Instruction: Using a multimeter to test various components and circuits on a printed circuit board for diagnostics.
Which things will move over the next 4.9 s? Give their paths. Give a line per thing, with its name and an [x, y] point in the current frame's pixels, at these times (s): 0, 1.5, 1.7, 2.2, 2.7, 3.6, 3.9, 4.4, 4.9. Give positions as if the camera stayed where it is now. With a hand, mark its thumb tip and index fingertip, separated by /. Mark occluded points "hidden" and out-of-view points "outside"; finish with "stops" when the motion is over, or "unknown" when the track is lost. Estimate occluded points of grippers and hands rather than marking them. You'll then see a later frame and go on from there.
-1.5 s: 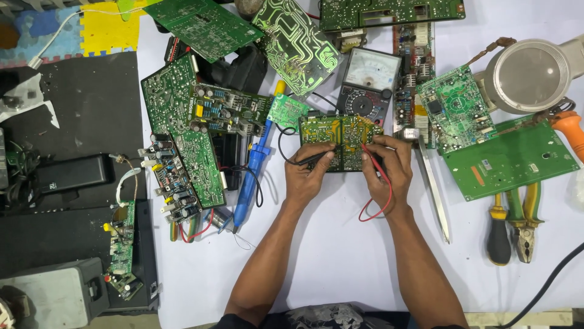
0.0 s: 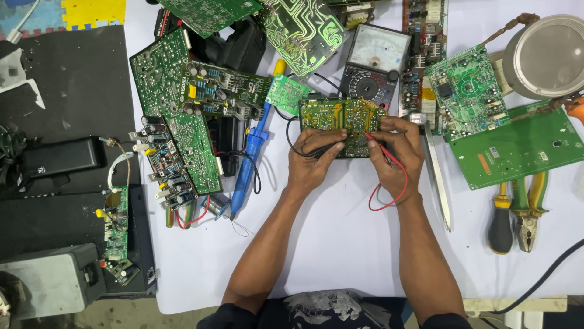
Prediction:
right hand: [370, 138]/[372, 133] [377, 147]/[379, 139] [375, 147]/[378, 140] [375, 147]/[378, 139] [375, 144]/[377, 137] [376, 146]/[378, 138] [376, 147]/[378, 139] [375, 146]/[377, 138] [375, 150]/[378, 143]

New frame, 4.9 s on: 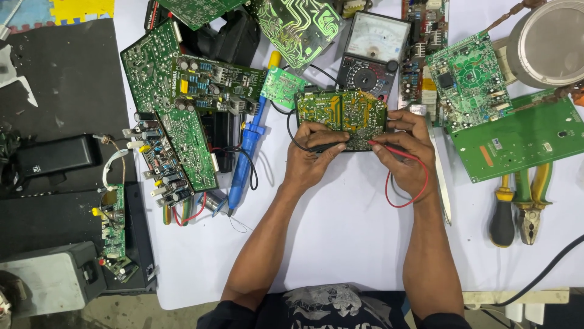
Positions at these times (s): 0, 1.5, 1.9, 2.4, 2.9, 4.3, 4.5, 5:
red multimeter probe: [389, 149] [399, 149] [403, 144] [401, 143] [404, 140] stops
right hand: [374, 143]/[376, 135] [381, 148]/[382, 140] [387, 142]/[388, 137] [387, 141]/[386, 138] [392, 136]/[390, 134] [394, 133]/[391, 133] [394, 133]/[392, 132] [389, 133]/[389, 131]

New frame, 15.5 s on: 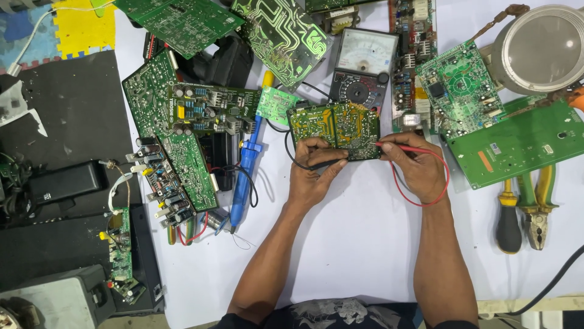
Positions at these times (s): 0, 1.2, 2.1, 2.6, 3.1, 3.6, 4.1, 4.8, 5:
black multimeter probe: [327, 164] [281, 179] [281, 179] [281, 179] [281, 179] [281, 179] [291, 176] [287, 159] [312, 171]
left hand: [345, 160]/[345, 154] outside unknown
right hand: [386, 143]/[385, 142] [392, 142]/[389, 140] [393, 137]/[392, 138] [396, 138]/[395, 138] [396, 139]/[395, 139] [390, 139]/[390, 140] [391, 141]/[391, 141] [384, 148]/[385, 143] [381, 150]/[383, 144]

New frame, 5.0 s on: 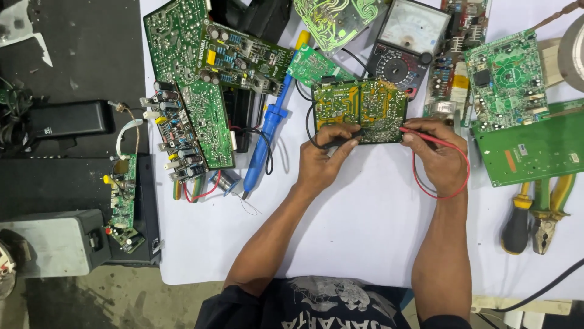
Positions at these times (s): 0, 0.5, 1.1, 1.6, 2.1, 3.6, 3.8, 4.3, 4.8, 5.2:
black multimeter probe: [339, 141] [349, 142] [351, 148] [356, 148] [350, 147] [343, 146] [344, 145] [351, 146] stops
red multimeter probe: [424, 136] [419, 139] [411, 139] [408, 139] [408, 138] [409, 139] [408, 138] [424, 135] stops
left hand: [356, 140]/[351, 136] [361, 139]/[361, 135] [366, 140]/[361, 143] [369, 139]/[369, 138] [364, 135]/[369, 128] [361, 136]/[365, 127] [362, 136]/[366, 127] [369, 139]/[372, 132] stops
right hand: [405, 134]/[409, 128] [401, 135]/[404, 130] [392, 135]/[395, 129] [390, 135]/[392, 127] [390, 131]/[390, 124] [394, 135]/[393, 125] [394, 135]/[393, 126] [406, 129]/[406, 122] [407, 132]/[407, 127] [407, 133]/[407, 128]

